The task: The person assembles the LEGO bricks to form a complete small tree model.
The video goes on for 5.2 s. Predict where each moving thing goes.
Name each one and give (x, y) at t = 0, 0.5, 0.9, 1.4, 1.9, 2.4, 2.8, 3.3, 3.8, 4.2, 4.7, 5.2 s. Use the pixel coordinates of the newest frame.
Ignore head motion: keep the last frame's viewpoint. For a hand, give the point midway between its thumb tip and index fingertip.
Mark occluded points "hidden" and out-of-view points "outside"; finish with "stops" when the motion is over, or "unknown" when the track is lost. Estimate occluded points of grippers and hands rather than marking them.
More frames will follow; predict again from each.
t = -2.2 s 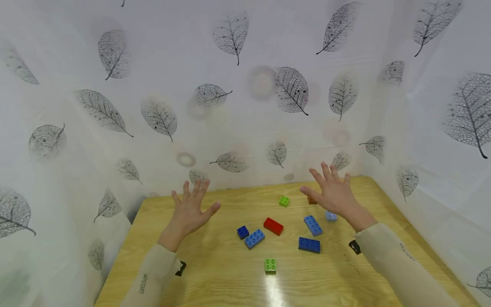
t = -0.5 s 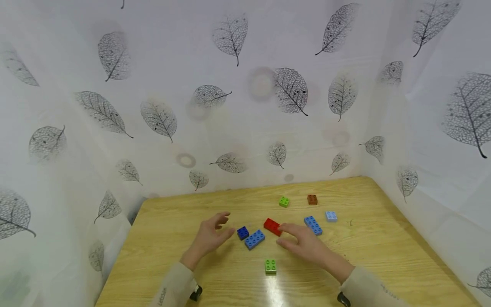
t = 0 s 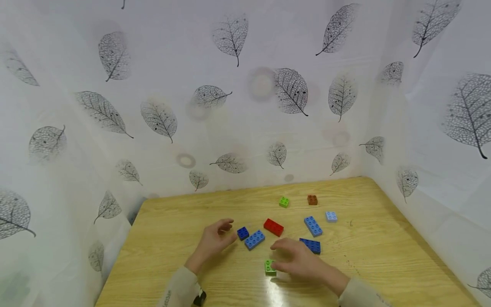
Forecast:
small dark blue square brick: (243, 234) (243, 234) (243, 234) (243, 232) (242, 233) (246, 232) (251, 238) (260, 249) (266, 259) (269, 263) stops
left hand: (235, 228) (237, 232) (239, 232) (239, 233) (240, 235) (243, 235) (250, 241) (258, 252) (264, 262) (267, 266) stops
right hand: (271, 258) (269, 266) stops

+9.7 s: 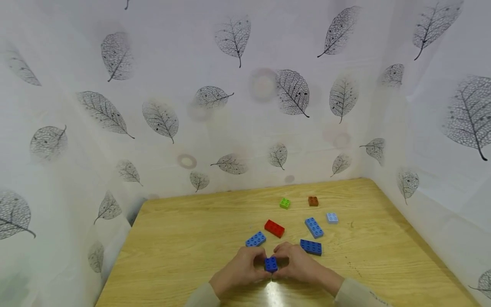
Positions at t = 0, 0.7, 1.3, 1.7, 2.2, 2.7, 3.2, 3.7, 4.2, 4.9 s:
small pale blue square brick: (332, 218) (332, 218) (332, 218) (332, 218) (332, 218) (331, 217) (331, 217) (329, 216) (313, 218) (289, 233)
right hand: (269, 270) (269, 271) (285, 245) (317, 219) (331, 215) (332, 216) (332, 217) (329, 218) (313, 219) (289, 235)

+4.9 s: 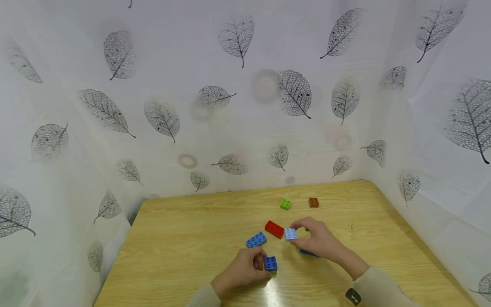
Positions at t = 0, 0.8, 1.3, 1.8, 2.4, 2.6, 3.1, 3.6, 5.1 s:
small pale blue square brick: (291, 234) (274, 255) (272, 259) stops
left hand: (269, 271) (269, 271) (269, 270) (269, 271) (271, 269) (271, 268) (271, 268) (264, 263) (256, 244)
right hand: (290, 236) (273, 259) (271, 263) stops

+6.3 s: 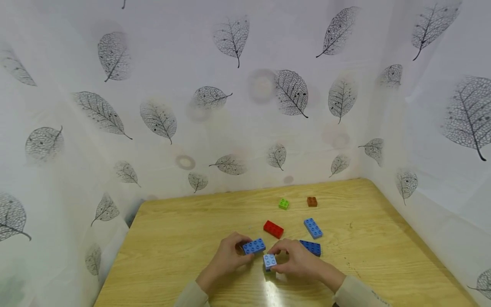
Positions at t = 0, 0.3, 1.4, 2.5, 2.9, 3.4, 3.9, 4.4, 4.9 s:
long medium blue brick: (254, 246) (255, 248) (258, 260) stops
left hand: (253, 250) (254, 252) (257, 264) (257, 266) (257, 265) (262, 261) stops
right hand: (268, 263) (268, 263) (268, 263) (265, 263) (264, 262) (263, 262) (264, 263) (265, 260) (288, 243)

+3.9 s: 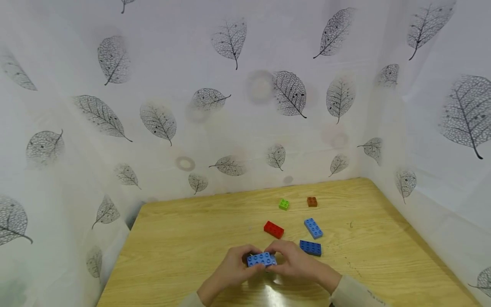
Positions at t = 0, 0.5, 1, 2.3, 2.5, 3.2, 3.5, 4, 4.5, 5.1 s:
long dark blue brick: (311, 248) (311, 248) (311, 248) (309, 247) (309, 247) (307, 247) (303, 246) (295, 247) (290, 248) (282, 254)
right hand: (264, 264) (265, 261) (289, 244) (309, 248) (309, 249) (306, 250) (302, 249) (295, 248) (289, 250) (282, 256)

